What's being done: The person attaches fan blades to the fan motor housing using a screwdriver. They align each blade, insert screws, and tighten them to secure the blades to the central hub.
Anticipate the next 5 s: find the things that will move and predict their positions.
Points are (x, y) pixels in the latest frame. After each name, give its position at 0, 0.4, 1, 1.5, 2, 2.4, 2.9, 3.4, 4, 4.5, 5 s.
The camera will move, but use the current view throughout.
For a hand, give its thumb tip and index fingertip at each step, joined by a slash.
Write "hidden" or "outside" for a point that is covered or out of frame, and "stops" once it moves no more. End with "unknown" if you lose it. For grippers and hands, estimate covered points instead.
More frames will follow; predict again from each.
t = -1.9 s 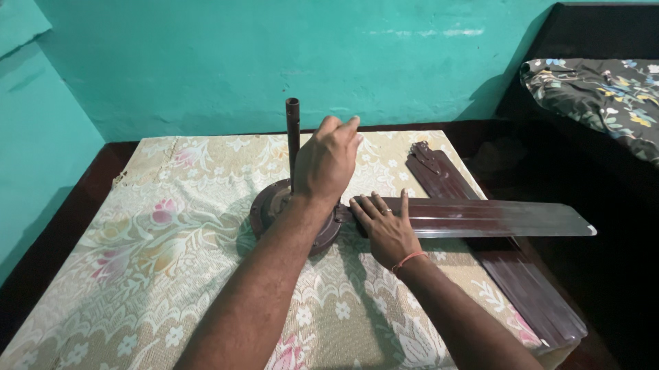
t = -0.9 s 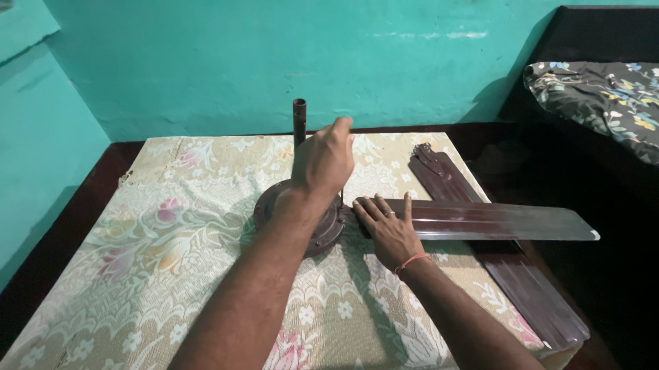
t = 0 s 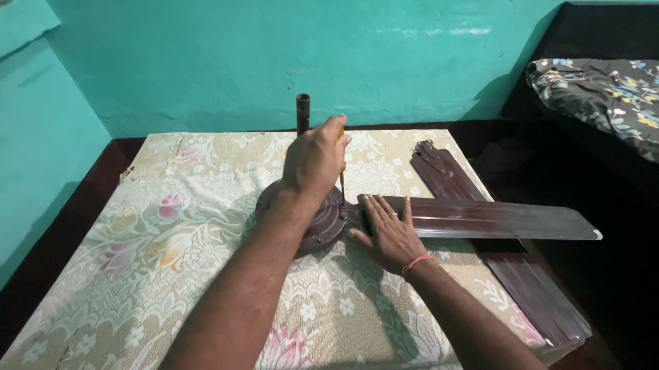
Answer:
yellow-handled screwdriver: (342, 164) (341, 165) (340, 164) (339, 165) (339, 165) (339, 164) (339, 165) (339, 166) (351, 100) (320, 79) (320, 107)
brown fan blade: (479, 219) (479, 219) (479, 219) (479, 219) (479, 219) (479, 219) (479, 219) (475, 212) (392, 144) (386, 144) (347, 122)
left hand: (350, 134)/(342, 116) (347, 138)/(340, 118) (346, 139)/(339, 119) (346, 139)/(338, 119) (344, 140)/(336, 121) (345, 139)/(336, 119) (345, 137)/(336, 119) (342, 141)/(335, 125) (364, 98)/(360, 68) (325, 77)/(326, 53) (334, 90)/(328, 72)
right hand: (351, 230)/(364, 196) (354, 229)/(363, 198) (353, 229)/(362, 199) (353, 230)/(362, 198) (352, 230)/(362, 198) (352, 230)/(362, 199) (352, 229)/(362, 198) (351, 230)/(360, 196) (354, 208)/(363, 185) (343, 223)/(343, 233) (354, 221)/(359, 224)

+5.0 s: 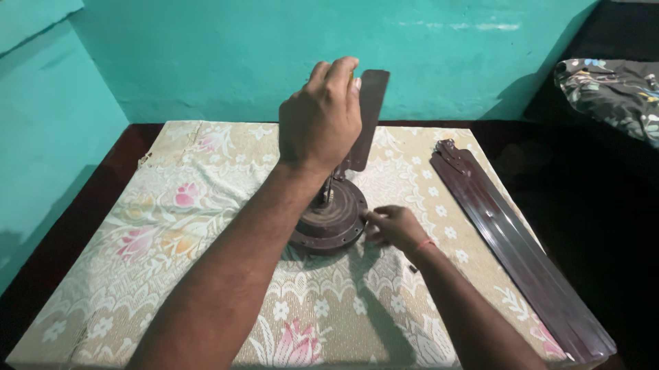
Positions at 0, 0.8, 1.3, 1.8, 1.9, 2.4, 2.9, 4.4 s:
yellow-handled screwdriver: (341, 98) (338, 137) (337, 145) (327, 135) (305, 130) (288, 147) (292, 165) (284, 174)
brown fan blade: (367, 115) (244, 111) (238, 119) (229, 117) (249, 116) stops
brown fan blade: (510, 239) (510, 239) (510, 239) (510, 239) (510, 239) (510, 239) (510, 226) (483, 216)
left hand: (356, 81)/(351, 61) (347, 72)/(340, 55) (351, 77)/(345, 59) (330, 58)/(328, 40) (297, 49)/(298, 32) (294, 149)/(284, 130) (298, 169)/(293, 154) (293, 172)/(286, 160)
right hand: (366, 216)/(370, 220) (369, 211)/(362, 220) (365, 210)/(361, 215) (364, 212)/(364, 215) (366, 214)/(369, 215) (416, 215)/(420, 206) (458, 226)/(491, 209) (437, 216)/(462, 184)

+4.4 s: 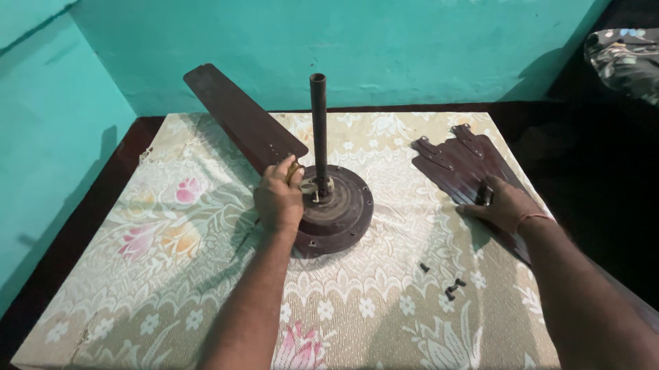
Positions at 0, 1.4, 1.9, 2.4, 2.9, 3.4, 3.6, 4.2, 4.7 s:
brown fan blade: (512, 224) (527, 204) (505, 203) (496, 204) (491, 205) stops
right hand: (457, 214)/(485, 178) (479, 201)/(478, 168) (466, 212)/(458, 182) (467, 219)/(448, 190) (458, 223)/(440, 195) (474, 234)/(436, 193) (446, 253)/(429, 218) (431, 273)/(422, 274) (429, 264)/(421, 264)

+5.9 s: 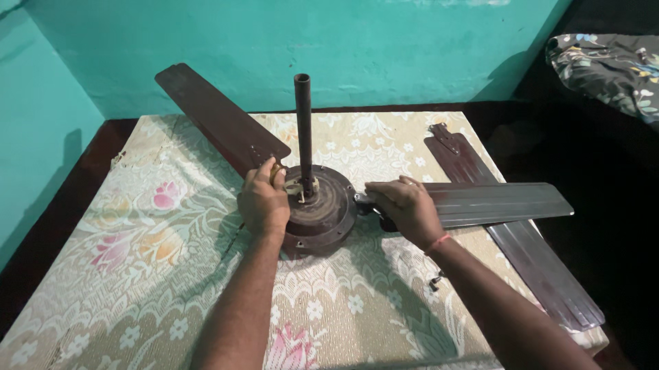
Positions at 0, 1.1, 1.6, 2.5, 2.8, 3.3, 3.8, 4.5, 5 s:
yellow-handled screwdriver: (275, 173) (273, 171) (274, 169) (274, 169) (275, 169) (274, 171) (267, 168) (348, 145) (353, 145)
small dark screw: hidden (356, 194) (350, 184) (346, 185) stops
left hand: (282, 170)/(272, 160) (281, 169)/(272, 159) (281, 169)/(272, 158) (281, 169)/(272, 157) (283, 169)/(275, 156) (285, 169)/(275, 155) (273, 163)/(265, 149) (354, 128)/(341, 97) (360, 125)/(345, 102)
right hand: (373, 196)/(367, 190) (359, 198)/(357, 193) (353, 183)/(355, 180) (352, 186)/(346, 180) (352, 189)/(348, 185) (362, 193)/(351, 192) (352, 195)/(349, 193) stops

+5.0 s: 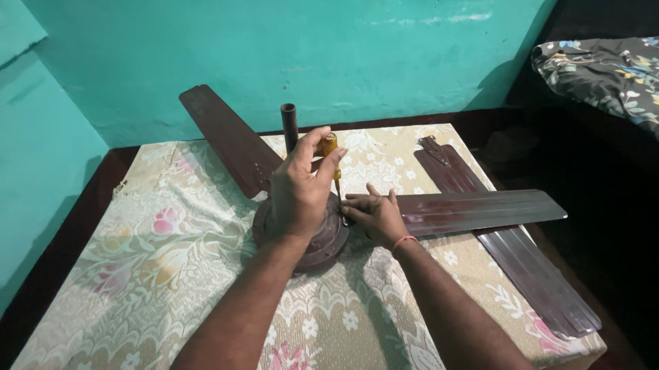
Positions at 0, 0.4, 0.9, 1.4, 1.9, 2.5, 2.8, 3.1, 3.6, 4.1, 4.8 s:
left hand: (341, 151)/(326, 131) (343, 151)/(329, 132) (346, 151)/(327, 133) (345, 151)/(332, 125) (341, 151)/(326, 129) (343, 151)/(330, 127) (349, 151)/(339, 123) (354, 150)/(347, 123) (357, 148)/(349, 119) (348, 140)/(343, 113) (350, 144)/(345, 115)
right hand: (345, 211)/(344, 206) (345, 211)/(343, 207) (346, 210)/(342, 206) (367, 234)/(357, 198) (393, 225)/(357, 197) (387, 228)/(357, 199) (393, 231)/(356, 198) (352, 237)/(358, 203) stops

